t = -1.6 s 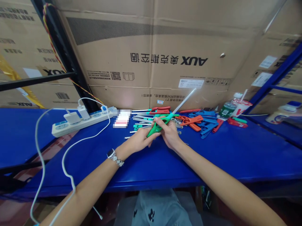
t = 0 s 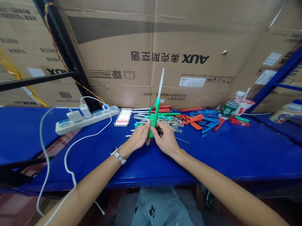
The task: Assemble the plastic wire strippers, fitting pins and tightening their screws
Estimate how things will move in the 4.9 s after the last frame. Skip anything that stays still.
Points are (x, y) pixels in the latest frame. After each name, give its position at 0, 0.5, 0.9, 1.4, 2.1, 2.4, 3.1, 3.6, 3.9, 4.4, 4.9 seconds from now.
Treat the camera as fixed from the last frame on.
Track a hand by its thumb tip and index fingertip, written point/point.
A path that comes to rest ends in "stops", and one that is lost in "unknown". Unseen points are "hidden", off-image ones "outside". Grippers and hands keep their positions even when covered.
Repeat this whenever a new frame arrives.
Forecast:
green plastic tool with long metal tube: (155, 113) (142, 124) (138, 135) (143, 141) (145, 141) (142, 143) stops
black and yellow screwdriver: (171, 136) (171, 136) (171, 136) (171, 136) (170, 118) (168, 112) (166, 118) (164, 120) (171, 116) (176, 114) (173, 113)
left hand: (151, 119)/(150, 142) (154, 132)/(151, 128) (152, 138)/(149, 138) (155, 143)/(154, 144) (157, 144)/(156, 146) (154, 145)/(152, 148) (152, 144)/(151, 142) (151, 143)/(149, 142) (154, 133)/(151, 130) (157, 131)/(155, 129) (159, 129)/(156, 132)
right hand: (152, 128)/(155, 132) (157, 131)/(156, 132) (155, 140)/(155, 140) (158, 145)/(154, 146) (164, 123)/(168, 121) (163, 110)/(171, 110) (160, 117)/(163, 116) (158, 120)/(161, 119) (165, 113)/(168, 113) (171, 109)/(172, 110) (168, 110)/(171, 111)

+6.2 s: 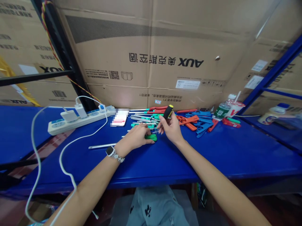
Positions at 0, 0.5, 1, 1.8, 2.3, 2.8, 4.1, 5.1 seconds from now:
black and yellow screwdriver: (166, 116) (164, 116) (166, 116) (169, 114) (172, 113) (172, 113) (165, 116) (161, 117)
left hand: (154, 141)/(149, 138) (154, 141)/(150, 138) (154, 140)/(150, 135) (155, 133)/(155, 134) (156, 131)/(154, 134) (156, 132)/(154, 134) (154, 141)/(150, 138) (170, 111)/(167, 111)
right hand: (159, 116)/(163, 115) (156, 118)/(161, 117) (158, 116)/(163, 116) (163, 113)/(167, 114) (165, 111)/(169, 113) (166, 110)/(169, 112) (158, 116)/(162, 116) (153, 121)/(157, 119)

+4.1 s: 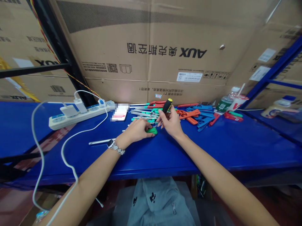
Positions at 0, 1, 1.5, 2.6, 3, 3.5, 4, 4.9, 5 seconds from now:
black and yellow screwdriver: (165, 110) (161, 111) (160, 111) (154, 110) (155, 109) (157, 110) (153, 109) stops
left hand: (154, 135)/(150, 133) (170, 104)/(167, 105) (169, 106)/(163, 103) (166, 102)/(160, 101) (163, 103)/(162, 96) (162, 101)/(165, 103) (159, 102)/(162, 101) stops
right hand: (158, 110)/(162, 110) (153, 116)/(157, 114) (152, 118)/(157, 120) (148, 116)/(152, 119) (149, 116)/(151, 119) (150, 115)/(151, 117) stops

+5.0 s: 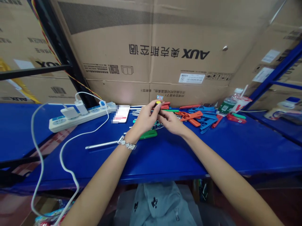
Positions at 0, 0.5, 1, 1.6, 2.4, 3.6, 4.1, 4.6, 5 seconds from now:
black and yellow screwdriver: (157, 111) (157, 112) (158, 112) (159, 115) (163, 114) (166, 112) (165, 115) (167, 114) (163, 114)
left hand: (162, 104)/(166, 103) (162, 104)/(166, 104) (164, 104)/(167, 104) (149, 135)/(150, 134) (155, 141)/(148, 139) (147, 139)/(150, 134) (141, 140)/(150, 136) stops
right hand: (153, 116)/(153, 119) (152, 118)/(151, 116) (151, 118)/(154, 115) (151, 122)/(155, 119) (157, 120)/(155, 119) (160, 116)/(161, 116) (156, 118)/(164, 119) (156, 116)/(162, 119) (156, 119)/(163, 120)

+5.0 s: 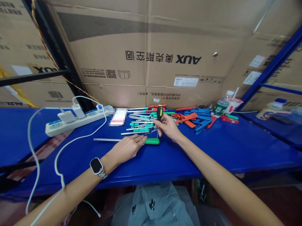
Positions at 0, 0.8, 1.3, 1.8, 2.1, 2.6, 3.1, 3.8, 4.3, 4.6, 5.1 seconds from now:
green plastic tool with long metal tube: (140, 141) (137, 144) (137, 144) (137, 144) (136, 144) (136, 144) (136, 142) (147, 114) (150, 103) (151, 105) (154, 105)
black and yellow screwdriver: (159, 117) (156, 117) (157, 118) (156, 119) (159, 118) (162, 117) (164, 138) stops
left hand: (140, 144)/(147, 139) (143, 142)/(146, 137) (144, 145)/(148, 140) (144, 144)/(150, 140) (144, 144)/(150, 140) (144, 144)/(149, 139) (140, 145)/(140, 135) (145, 115)/(148, 114) (145, 103)/(148, 103) (145, 106)/(147, 105) (155, 117)/(155, 117)
right hand: (152, 121)/(159, 122) (148, 120)/(150, 121) (151, 125)/(155, 124) (151, 125)/(155, 124) (151, 122)/(156, 121) (155, 119)/(160, 120) (160, 139)/(167, 141) (160, 118)/(157, 113) (161, 104)/(159, 101) (162, 106)/(160, 103) (173, 117)/(170, 116)

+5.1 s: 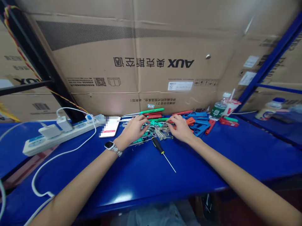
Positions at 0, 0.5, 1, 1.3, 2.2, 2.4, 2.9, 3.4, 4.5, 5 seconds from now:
black and yellow screwdriver: (161, 151) (161, 151) (161, 151) (161, 151) (161, 151) (161, 151) (177, 141) (178, 139) (178, 146) (178, 146)
orange plastic handle shell: hidden (180, 123) (179, 121) (179, 122) (144, 155) (145, 156) (151, 151) stops
left hand: (149, 125)/(149, 125) (176, 129)/(175, 124) (175, 125)/(176, 118) (171, 124)/(173, 123) (143, 160)/(138, 155) (146, 159)/(142, 155) (156, 154)/(154, 148) (152, 137)/(152, 138) (140, 122)/(142, 122) (144, 112)/(145, 111)
right hand: (169, 124)/(166, 123) (189, 128)/(183, 120) (183, 124)/(178, 119) (184, 124)/(180, 123) (158, 153)/(165, 150) (159, 154)/(165, 152) (175, 140)/(179, 144) (171, 135)/(177, 136) (155, 127)/(156, 128) (153, 128)/(157, 124)

